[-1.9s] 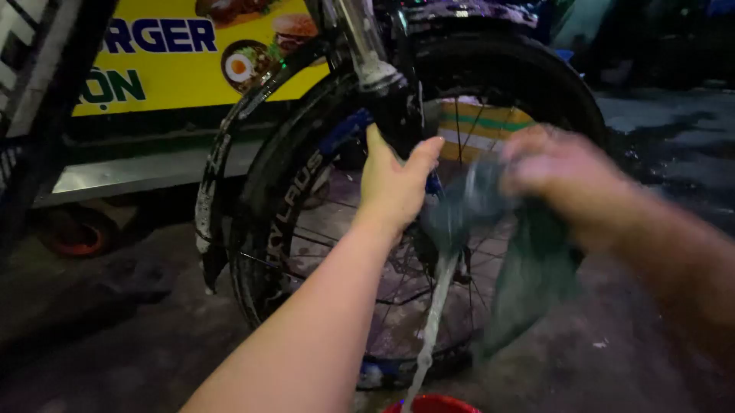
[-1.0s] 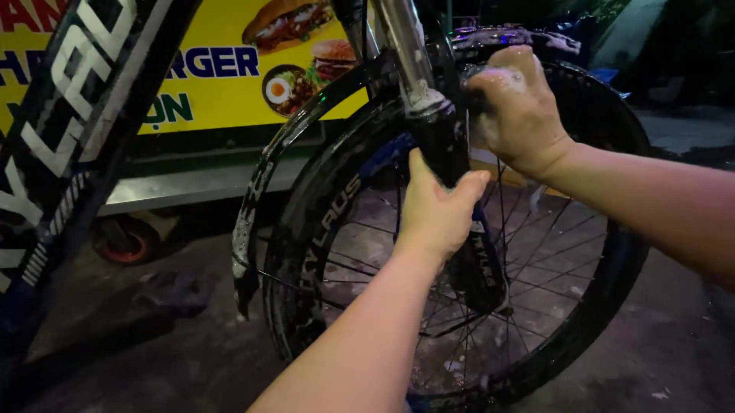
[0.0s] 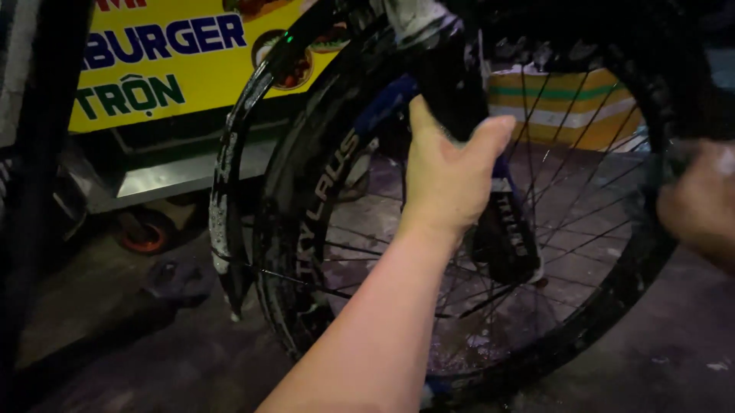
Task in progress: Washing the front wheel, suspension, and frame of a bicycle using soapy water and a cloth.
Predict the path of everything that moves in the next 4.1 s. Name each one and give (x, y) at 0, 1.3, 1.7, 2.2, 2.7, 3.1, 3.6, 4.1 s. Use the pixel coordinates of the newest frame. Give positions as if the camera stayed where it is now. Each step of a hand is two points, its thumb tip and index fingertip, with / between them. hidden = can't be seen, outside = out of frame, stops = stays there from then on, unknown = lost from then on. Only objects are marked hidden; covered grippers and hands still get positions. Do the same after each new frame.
green cleaning cloth: hidden (542, 126) (540, 174) (523, 48) (507, 144) (517, 150) (511, 158) (500, 70)
left hand: (509, 117)/(454, 82) (486, 190)/(452, 171) (433, 260)/(427, 251) (459, 232)/(453, 228) (415, 114)/(495, 103) (407, 100)/(497, 100) (469, 192)/(436, 165) (430, 96)/(437, 104)

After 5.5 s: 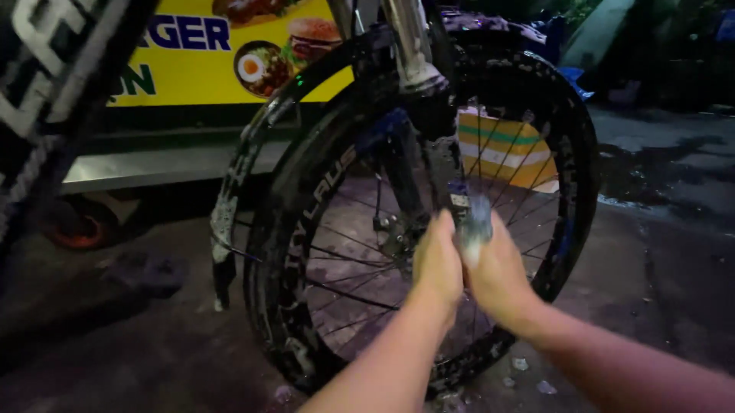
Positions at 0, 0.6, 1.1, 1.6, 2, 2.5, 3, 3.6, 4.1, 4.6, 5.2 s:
green cleaning cloth: (473, 224) (459, 122) (436, 27) outside outside outside outside outside outside outside (367, 3)
left hand: (440, 211)/(467, 216) (394, 94)/(449, 94) (399, 42)/(417, 40) outside (380, 22)/(415, 25) outside outside outside outside outside (396, 77)/(384, 70)
right hand: (458, 232)/(466, 214) (432, 138)/(451, 111) (406, 54)/(414, 33) outside (387, 27)/outside outside outside outside outside outside (354, 12)/outside

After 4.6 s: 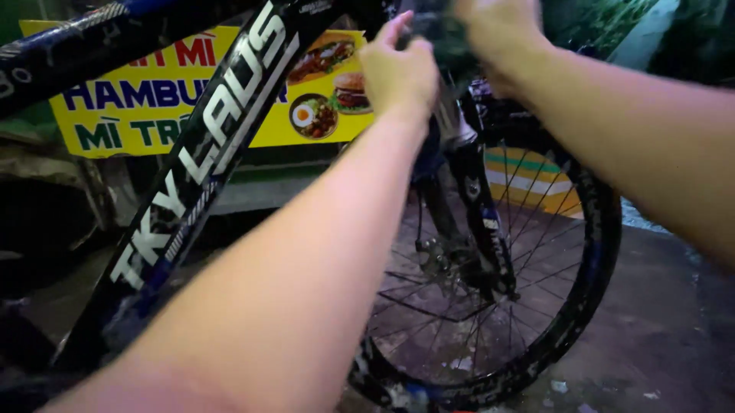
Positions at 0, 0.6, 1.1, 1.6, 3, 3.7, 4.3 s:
green cleaning cloth: (446, 46) (416, 68) (412, 114) outside outside outside (465, 55)
left hand: (419, 42)/(401, 17) (441, 127)/(430, 120) (377, 81)/(394, 102) (285, 106)/(232, 88) (275, 154)/(229, 120) (277, 167)/(227, 135) (267, 176)/(205, 120)
right hand: (442, 13)/(446, 29) (405, 76)/(428, 32) (405, 123)/(421, 88) outside outside outside (470, 52)/(493, 7)

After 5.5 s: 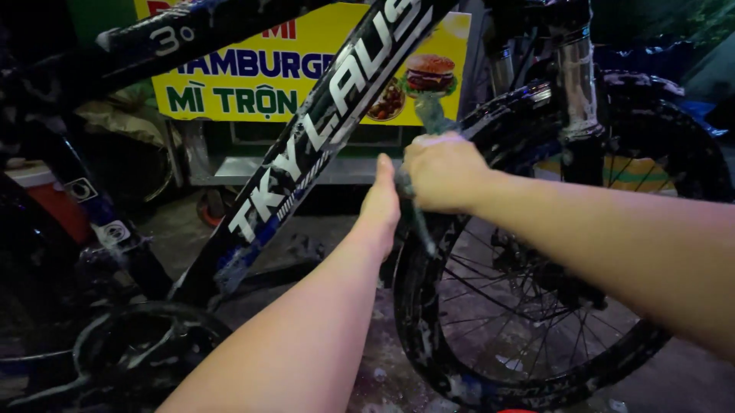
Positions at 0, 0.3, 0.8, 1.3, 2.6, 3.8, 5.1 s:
green cleaning cloth: (427, 132) (468, 112) (508, 140) (604, 33) (612, 48) (507, 157) (458, 233)
left hand: (377, 160)/(403, 179) (393, 167)/(398, 181) (456, 135)/(432, 140) (541, 107)/(540, 72) (542, 100)/(536, 63) (428, 171)/(419, 173) (429, 185)/(409, 175)
right hand: (418, 192)/(421, 172) (475, 118)/(482, 107) (528, 139)/(527, 113) (580, 44)/(573, 43) (617, 71)/(604, 64) (491, 185)/(505, 150) (465, 237)/(469, 214)

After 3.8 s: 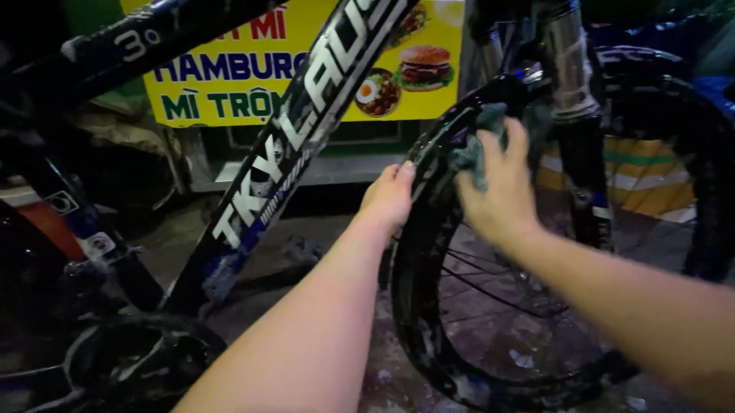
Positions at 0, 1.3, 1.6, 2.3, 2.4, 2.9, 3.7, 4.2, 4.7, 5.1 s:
green cleaning cloth: (482, 143) (439, 226) (498, 152) (436, 215) (450, 201) (463, 241) (413, 352) (411, 318) (422, 355) (416, 339)
left hand: (407, 163)/(401, 166) (407, 177)/(390, 169) (417, 183)/(392, 172) (414, 182)/(390, 169) (414, 182)/(391, 168) (393, 193)/(377, 186) (395, 283)/(386, 278) (388, 285)/(375, 293) (378, 282)/(364, 292) (382, 285)/(365, 285)
right hand: (468, 174)/(480, 136) (447, 230)/(450, 206) (486, 175)/(508, 148) (453, 232)/(447, 199) (458, 216)/(464, 184) (465, 267)/(474, 235) (414, 356)/(414, 357) (414, 331)/(413, 322) (443, 362)/(438, 349) (440, 359)/(430, 342)

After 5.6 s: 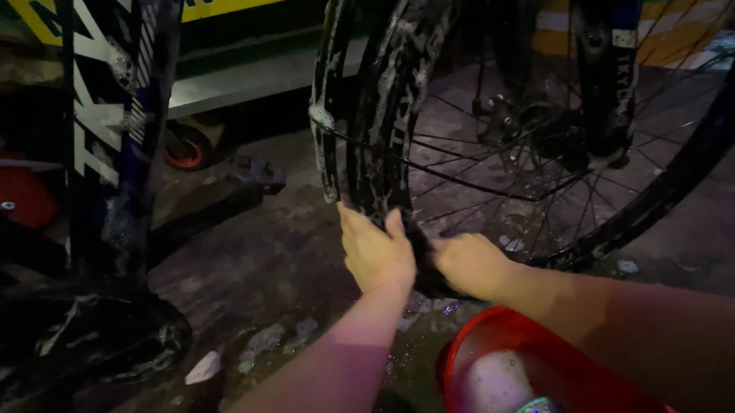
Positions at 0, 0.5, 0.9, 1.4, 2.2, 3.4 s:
green cleaning cloth: (423, 258) (474, 276) (500, 283) (525, 290) (605, 258) (653, 139)
left hand: (399, 208)/(351, 201) (454, 249)/(448, 242) (476, 271)/(479, 267) (478, 311)/(483, 297) (490, 298)/(493, 290) (636, 164)/(667, 110)
right hand: (448, 275)/(437, 267) (476, 263)/(468, 258) (517, 292)/(508, 284) (537, 303)/(525, 298) (629, 228)/(648, 227) (726, 57)/(716, 60)

